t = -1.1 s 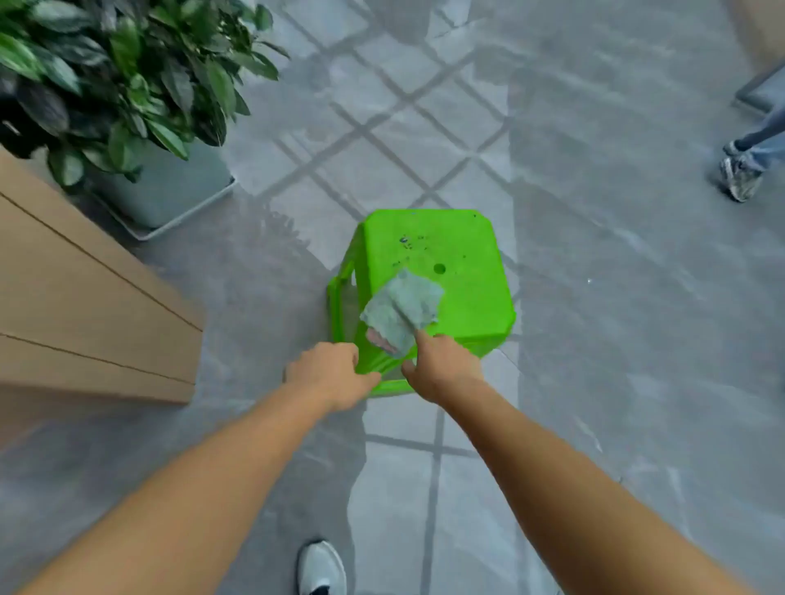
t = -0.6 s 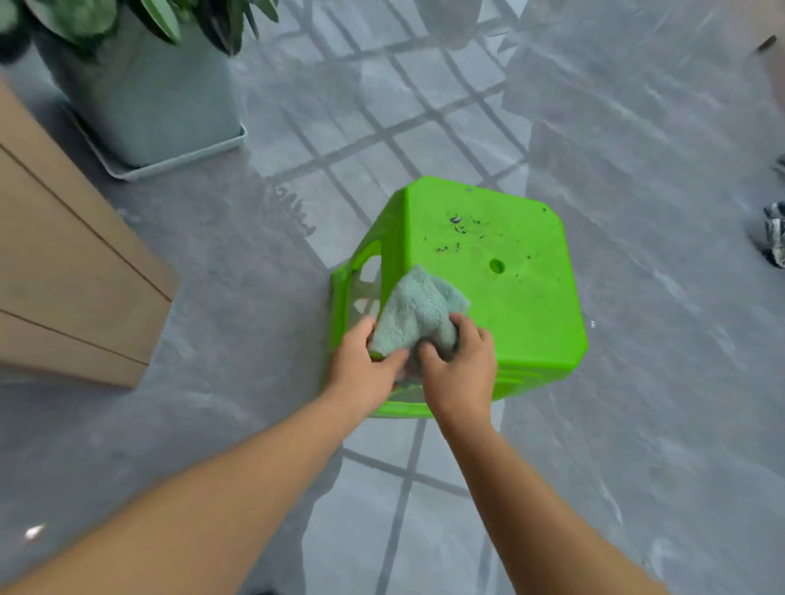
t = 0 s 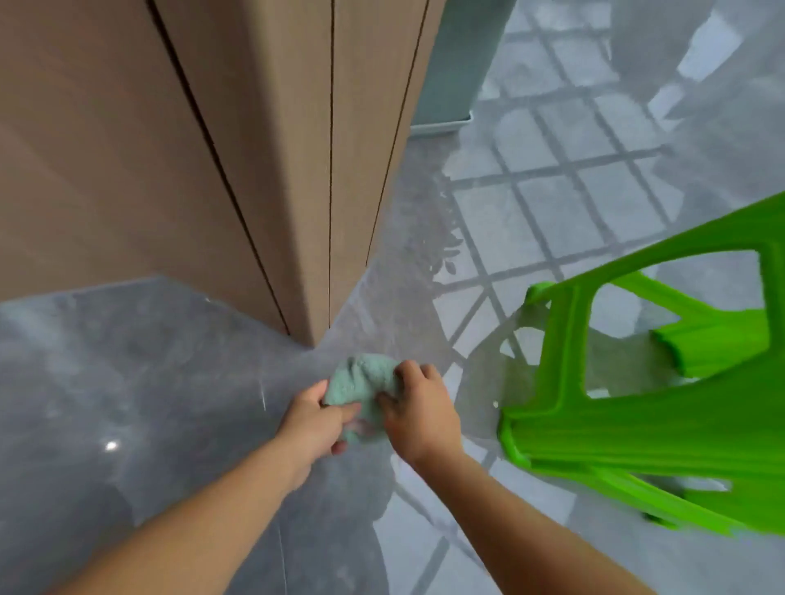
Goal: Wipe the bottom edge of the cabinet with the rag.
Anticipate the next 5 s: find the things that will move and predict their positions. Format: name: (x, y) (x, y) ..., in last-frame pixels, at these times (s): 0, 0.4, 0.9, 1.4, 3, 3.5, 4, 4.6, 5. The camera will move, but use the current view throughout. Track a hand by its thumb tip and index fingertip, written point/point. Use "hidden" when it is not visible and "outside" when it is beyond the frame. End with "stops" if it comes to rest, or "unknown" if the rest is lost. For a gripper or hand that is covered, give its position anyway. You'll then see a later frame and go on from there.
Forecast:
light green rag: (364, 393) (363, 309) (360, 302) (387, 290) (47, 321) (206, 343) (329, 378) (333, 349) (412, 467)
left hand: (360, 406)/(361, 390) (322, 389)/(280, 350) (318, 418)/(249, 355) (313, 436)/(243, 376) unknown
right hand: (384, 391)/(394, 381) (337, 324)/(369, 280) (314, 344)/(365, 283) (366, 321)/(391, 267) outside/(43, 308) (197, 368)/(215, 323) (341, 397)/(323, 363) (334, 371)/(327, 352) (457, 477)/(393, 407)

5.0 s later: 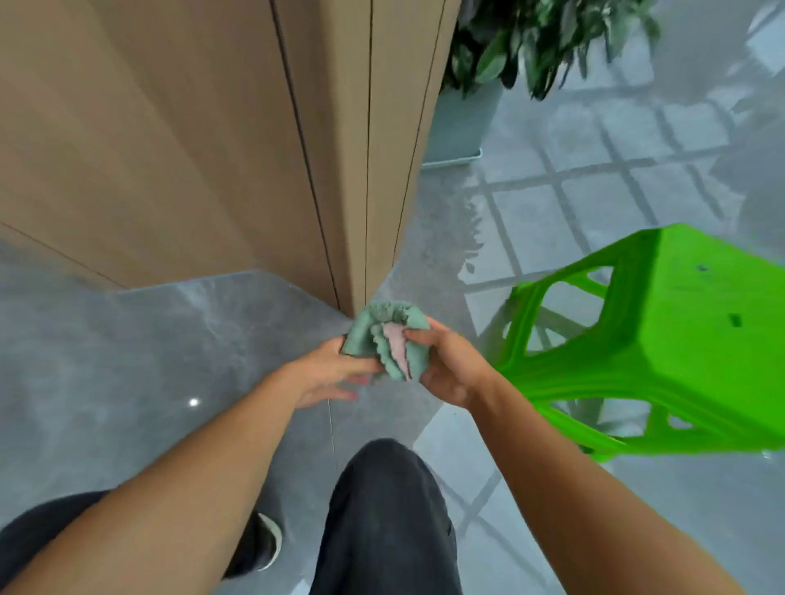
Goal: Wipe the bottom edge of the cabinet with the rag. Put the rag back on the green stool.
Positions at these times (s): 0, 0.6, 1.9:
light green rag: (389, 340) hidden (753, 356)

